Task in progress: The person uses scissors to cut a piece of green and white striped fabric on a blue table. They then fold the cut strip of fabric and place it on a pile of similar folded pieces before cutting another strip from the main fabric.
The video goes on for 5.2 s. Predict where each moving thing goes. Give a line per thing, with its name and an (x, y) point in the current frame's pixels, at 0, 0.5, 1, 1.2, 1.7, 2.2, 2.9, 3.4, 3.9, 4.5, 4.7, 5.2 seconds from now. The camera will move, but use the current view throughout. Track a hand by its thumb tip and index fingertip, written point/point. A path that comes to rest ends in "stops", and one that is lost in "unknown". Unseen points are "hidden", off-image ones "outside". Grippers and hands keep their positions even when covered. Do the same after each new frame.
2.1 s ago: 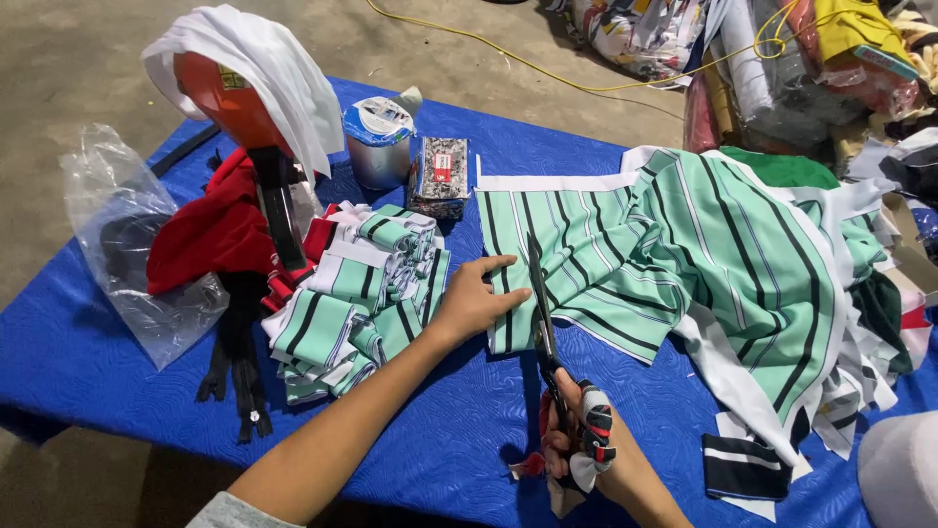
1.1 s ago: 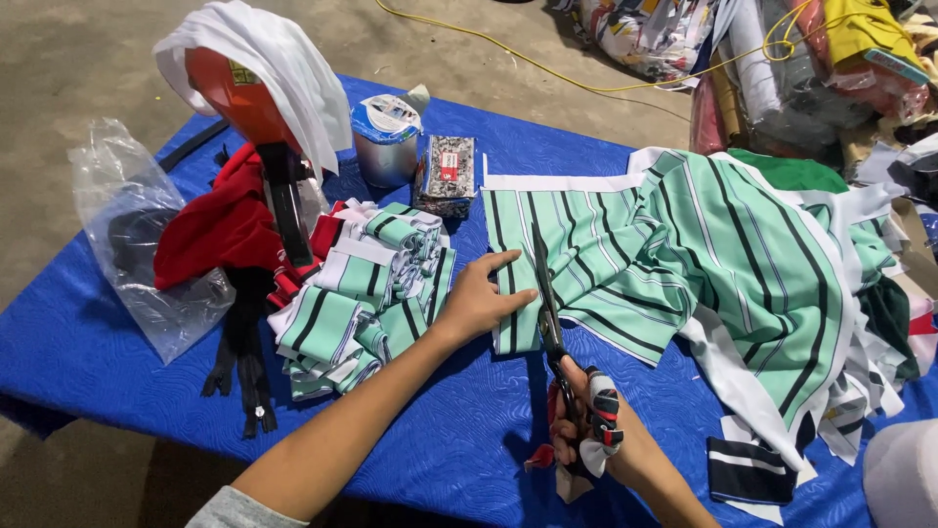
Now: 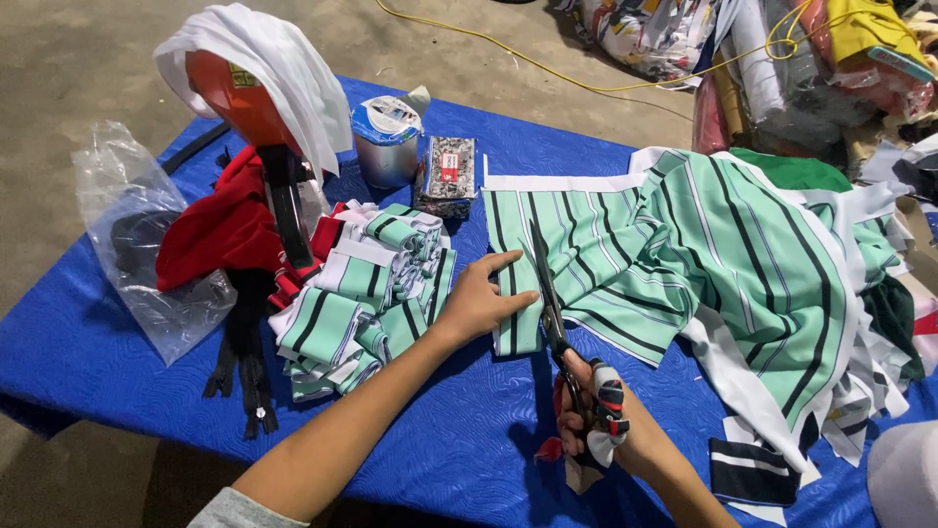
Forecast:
large scissors with cloth-wrapped handles: (558, 345) (558, 341) (556, 332) (556, 333) (555, 323) (556, 327) (555, 320) stops
left hand: (535, 294)/(522, 250) (536, 294)/(521, 249) (537, 295)/(523, 251) (536, 294)/(523, 250) (537, 295)/(522, 250) (520, 261)/(498, 224) (512, 258)/(510, 230) (510, 260)/(522, 247) stops
right hand: (565, 352)/(570, 406) (558, 349)/(569, 402) (561, 339)/(572, 393) (559, 342)/(570, 391) (556, 329)/(567, 383) (563, 331)/(567, 383) (559, 327)/(563, 382) (560, 323)/(564, 376) (560, 323)/(568, 376) (552, 324)/(563, 377) (554, 324)/(561, 369) (548, 319)/(562, 369)

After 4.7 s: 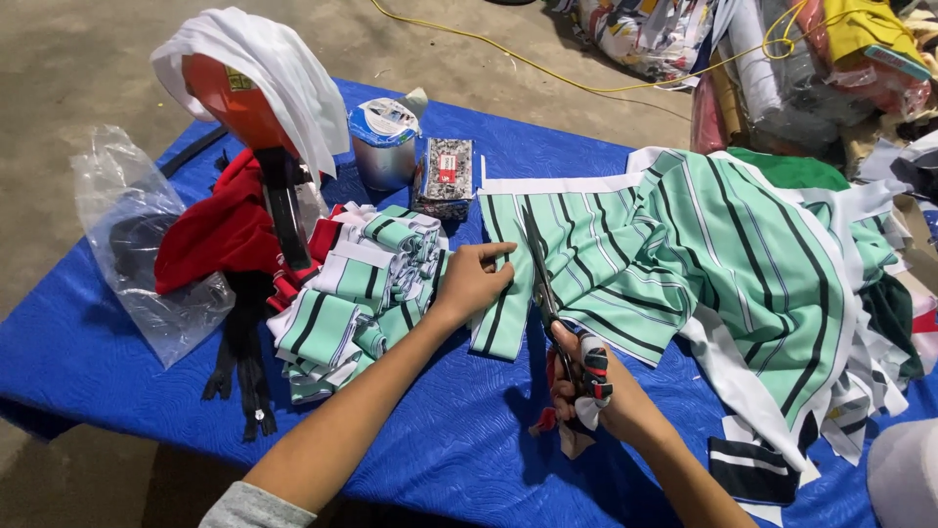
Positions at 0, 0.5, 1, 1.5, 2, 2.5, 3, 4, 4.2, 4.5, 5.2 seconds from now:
large scissors with cloth-wrapped handles: (550, 317) (549, 314) (549, 305) (549, 300) (549, 299) (546, 294) (561, 310) (563, 313) (561, 314) stops
large green striped fabric: (709, 273) (709, 273) (709, 273) (709, 273) (709, 273) (709, 273) (721, 277) (728, 280) stops
narrow green striped fabric strip: (510, 290) (510, 292) (509, 292) (509, 293) (509, 294) (509, 295) (511, 301) (512, 324) (511, 347) (511, 347) (502, 308)
left hand: (508, 266)/(517, 245) (508, 268)/(517, 247) (506, 271)/(516, 249) (506, 271)/(517, 249) (507, 273)/(518, 250) (506, 273)/(518, 251) (518, 256)/(504, 240) (548, 245)/(547, 221) (641, 252)/(589, 237) (671, 251)/(607, 281) (524, 236)/(505, 228)
right hand: (552, 325)/(559, 370) (546, 320)/(560, 370) (546, 322)/(537, 354) (547, 316)/(538, 352) (547, 300)/(542, 347) (548, 294)/(545, 346) (583, 308)/(577, 355) (587, 305)/(580, 355) (581, 306)/(575, 357) (566, 309)/(561, 361) (560, 323)/(555, 376)

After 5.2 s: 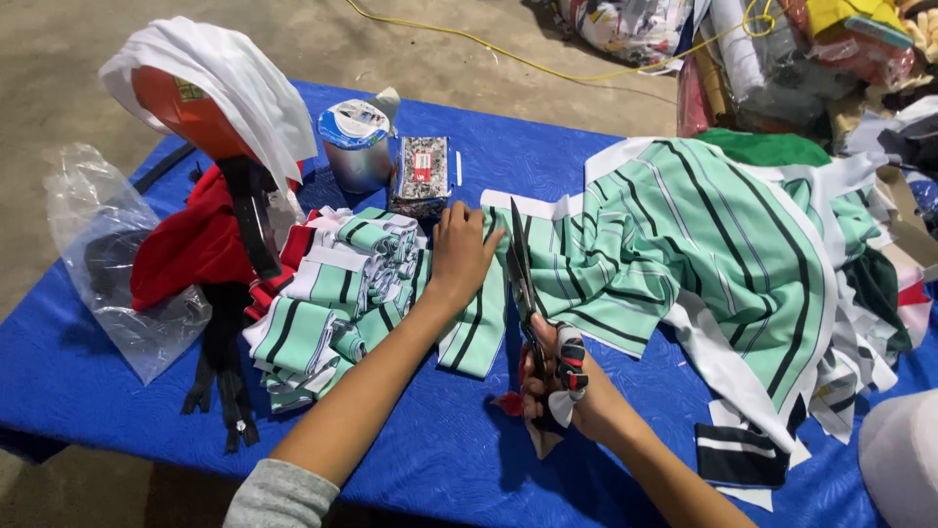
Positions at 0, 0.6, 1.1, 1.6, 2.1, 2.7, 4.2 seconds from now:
left hand: (499, 231)/(480, 224) (478, 240)/(495, 219) (496, 245)/(491, 217) (490, 245)/(492, 215) (488, 223)/(488, 218) (482, 235)/(469, 202) (476, 239)/(455, 197)

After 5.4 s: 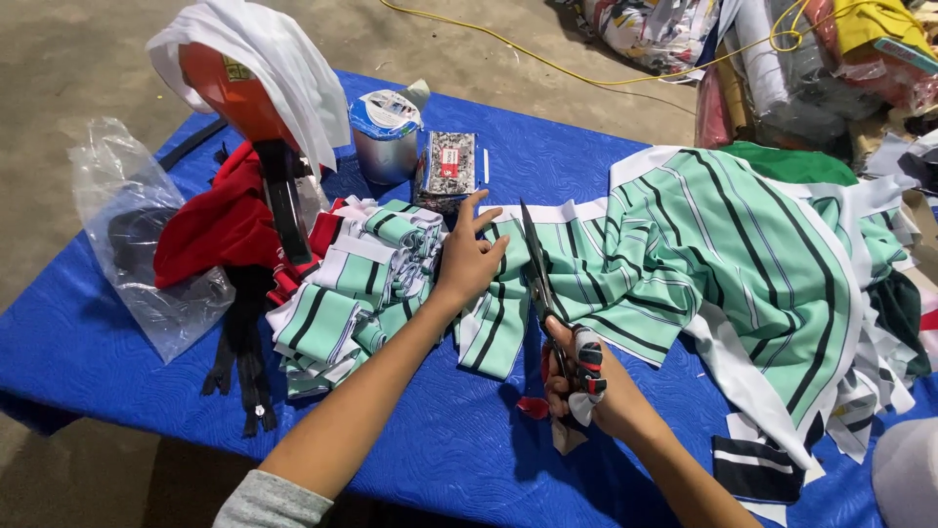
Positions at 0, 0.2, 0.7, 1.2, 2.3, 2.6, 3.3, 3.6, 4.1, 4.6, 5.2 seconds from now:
large scissors with cloth-wrapped handles: (545, 314) (544, 314) (544, 305) (544, 302) (540, 293) (538, 291) (532, 279) (549, 288) (639, 258) (672, 251) (672, 251)
large green striped fabric: (718, 273) (718, 273) (718, 273) (718, 273) (718, 273) (718, 273) (718, 273) (718, 273) (735, 275) (739, 272) (752, 272)
left hand: (506, 237)/(487, 191) (506, 237)/(487, 191) (503, 242)/(487, 192) (507, 251)/(486, 215) (511, 255)/(504, 242) (510, 255)/(504, 243) (509, 253)/(506, 243) (494, 220)/(496, 241) (522, 234)/(519, 251) (508, 217)/(507, 233) (566, 275)/(554, 256)
right hand: (546, 318)/(556, 372) (544, 320)/(556, 373) (539, 314)/(540, 365) (547, 310)/(544, 360) (535, 301)/(538, 352) (538, 298)/(537, 345) (524, 282)/(535, 331) (545, 294)/(558, 336) (623, 288)/(644, 304) (543, 281)/(563, 241) (561, 279)/(564, 270)

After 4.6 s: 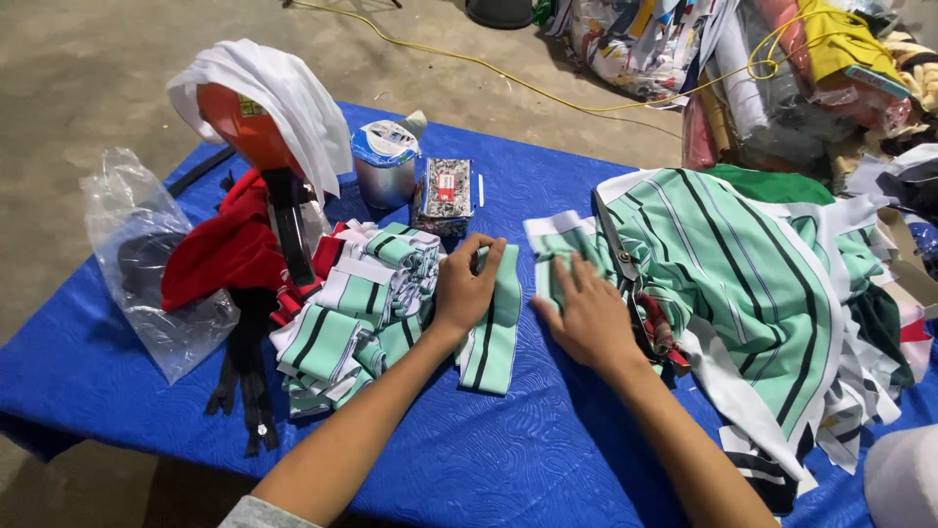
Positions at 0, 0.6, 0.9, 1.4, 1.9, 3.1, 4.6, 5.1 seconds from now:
narrow green striped fabric strip: (495, 320) (510, 321) (525, 303) (514, 299) (506, 298) (535, 294) (530, 297) (527, 294)
left hand: (501, 239)/(501, 255) (556, 294)/(545, 275) (518, 325)/(517, 305) (517, 208)/(531, 195) (534, 235)/(521, 208) (540, 316)/(543, 285) (527, 378)/(517, 360) (506, 361)/(507, 342)
right hand: (535, 300)/(554, 261) (552, 298)/(555, 290) (611, 289)/(607, 286) (511, 399)/(512, 397) (519, 398)/(523, 395) (537, 401)/(539, 392) (526, 372)/(529, 367) (527, 357)/(533, 345)

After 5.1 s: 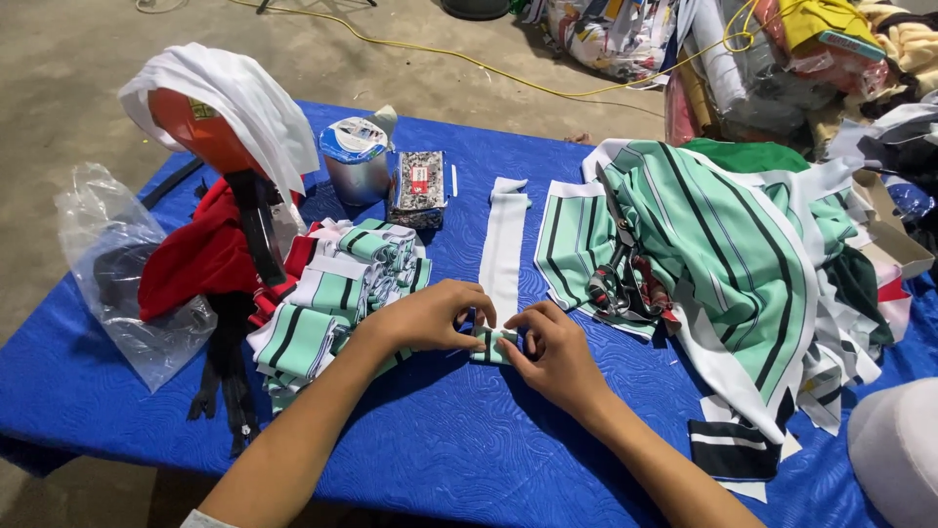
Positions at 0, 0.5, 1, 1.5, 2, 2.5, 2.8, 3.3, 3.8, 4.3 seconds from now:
left hand: (482, 347)/(483, 327) (480, 375)/(479, 356) (488, 375)/(489, 369) (495, 325)/(492, 323) (487, 370)/(477, 349) (492, 342)/(485, 337) (485, 347)/(482, 338) (487, 368)/(488, 359) (487, 337)/(499, 323) (489, 347)/(491, 326)
right hand: (503, 342)/(509, 329) (508, 366)/(511, 356) (504, 377)/(512, 372) (507, 323)/(512, 324) (510, 362)/(510, 346) (513, 349)/(512, 338) (514, 346)/(511, 341) (508, 368)/(516, 364) (507, 335)/(505, 329) (505, 359)/(508, 336)

